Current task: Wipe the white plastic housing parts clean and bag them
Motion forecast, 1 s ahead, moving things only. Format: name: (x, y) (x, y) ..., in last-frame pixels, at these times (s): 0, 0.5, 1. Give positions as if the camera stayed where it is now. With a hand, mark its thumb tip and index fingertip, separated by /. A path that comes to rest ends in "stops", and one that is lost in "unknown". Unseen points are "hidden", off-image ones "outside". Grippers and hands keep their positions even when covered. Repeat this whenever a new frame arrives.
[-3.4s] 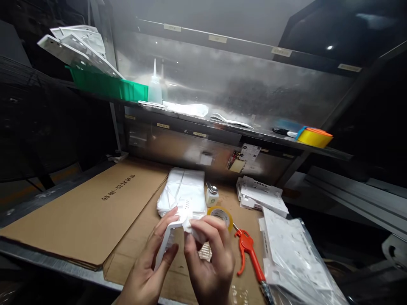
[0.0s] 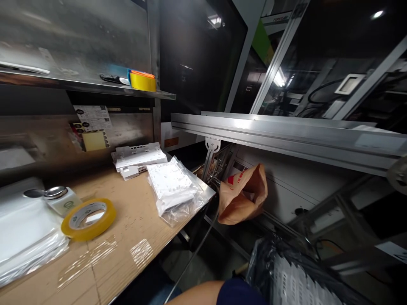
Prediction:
red air blow gun: hidden (132, 201) (126, 212)

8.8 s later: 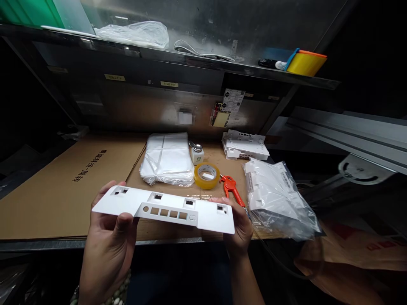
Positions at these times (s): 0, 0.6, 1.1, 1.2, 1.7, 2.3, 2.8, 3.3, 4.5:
white plastic housing: (165, 209) (153, 209) (148, 228) (139, 224) (126, 223) (134, 224) (147, 205) (151, 206) (108, 211)
small white wiping cloth: hidden hidden hidden (205, 175) (208, 166) (193, 188) (182, 206) (162, 221) (198, 147)
left hand: (126, 208)/(117, 183) (126, 231)/(95, 191) (118, 212)/(139, 207) (99, 214)/(126, 204) (77, 212)/(110, 211) (85, 211)/(114, 193) (101, 208)/(123, 200) (108, 206)/(131, 196) (60, 224)/(59, 212)
right hand: (222, 213)/(224, 202) (221, 210)/(220, 196) (207, 195)/(197, 187) (205, 178)/(200, 175) (208, 167)/(206, 165) (191, 188)/(190, 183) (180, 209)/(180, 202) (164, 221)/(158, 217) (200, 145)/(198, 148)

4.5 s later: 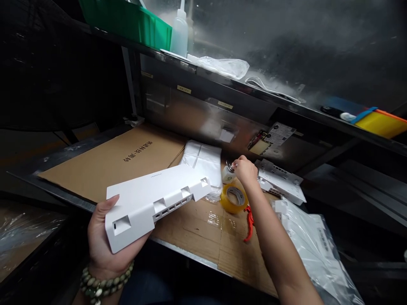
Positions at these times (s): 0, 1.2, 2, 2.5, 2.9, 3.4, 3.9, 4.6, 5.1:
white plastic housing: (156, 202) hidden hidden (184, 207) (182, 207) (182, 208) (176, 211) stops
small white wiping cloth: (233, 167) (202, 239) (204, 240) (198, 247) (182, 275) (195, 241) (193, 243) (193, 244) (189, 246)
right hand: (236, 166)/(232, 168) (194, 235)/(199, 230) (196, 236)/(199, 233) (194, 246)/(194, 241) (177, 275)/(177, 267) (191, 245)/(190, 234) (187, 239)/(186, 236) (188, 238)/(186, 237) (187, 241)/(184, 241)

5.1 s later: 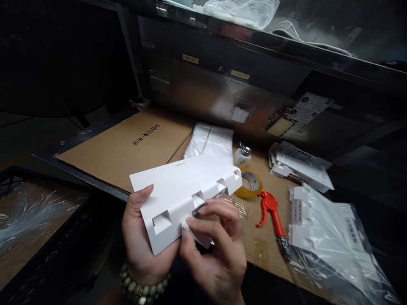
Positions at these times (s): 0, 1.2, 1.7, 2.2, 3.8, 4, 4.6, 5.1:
white plastic housing: (184, 195) (194, 196) (182, 193) (186, 196) hidden (208, 200) (208, 208) (208, 210)
small white wiping cloth: (196, 231) (241, 208) (200, 214) (194, 230) (273, 244) (263, 239) (193, 250) (202, 237)
right hand: (195, 225)/(191, 226) (235, 213)/(247, 204) (194, 226)/(203, 219) (194, 232)/(204, 230) (258, 241)/(288, 240) (251, 236)/(276, 235) (206, 241)/(198, 239) (206, 243)/(201, 240)

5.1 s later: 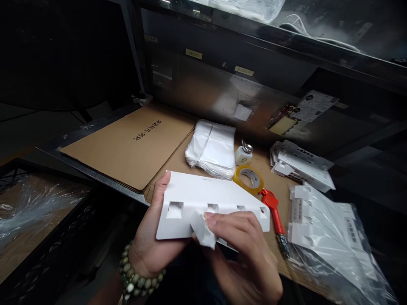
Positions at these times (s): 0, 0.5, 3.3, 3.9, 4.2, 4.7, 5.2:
white plastic housing: (209, 205) (208, 204) (210, 196) (220, 182) (216, 183) (211, 183) (205, 179)
small white wiping cloth: (203, 229) (196, 235) (287, 203) (297, 196) (257, 196) (252, 190) (227, 204)
left hand: (173, 177)/(199, 176) (172, 177)/(198, 176) (177, 178)/(187, 177) (201, 190)/(213, 185) (196, 192)/(214, 185) (195, 201)/(216, 195) (186, 161)/(195, 163)
right hand: (207, 235)/(202, 231) (200, 240)/(196, 235) (290, 206)/(284, 200) (298, 197)/(293, 191) (251, 198)/(252, 190) (250, 188)/(246, 180) (224, 207)/(221, 198)

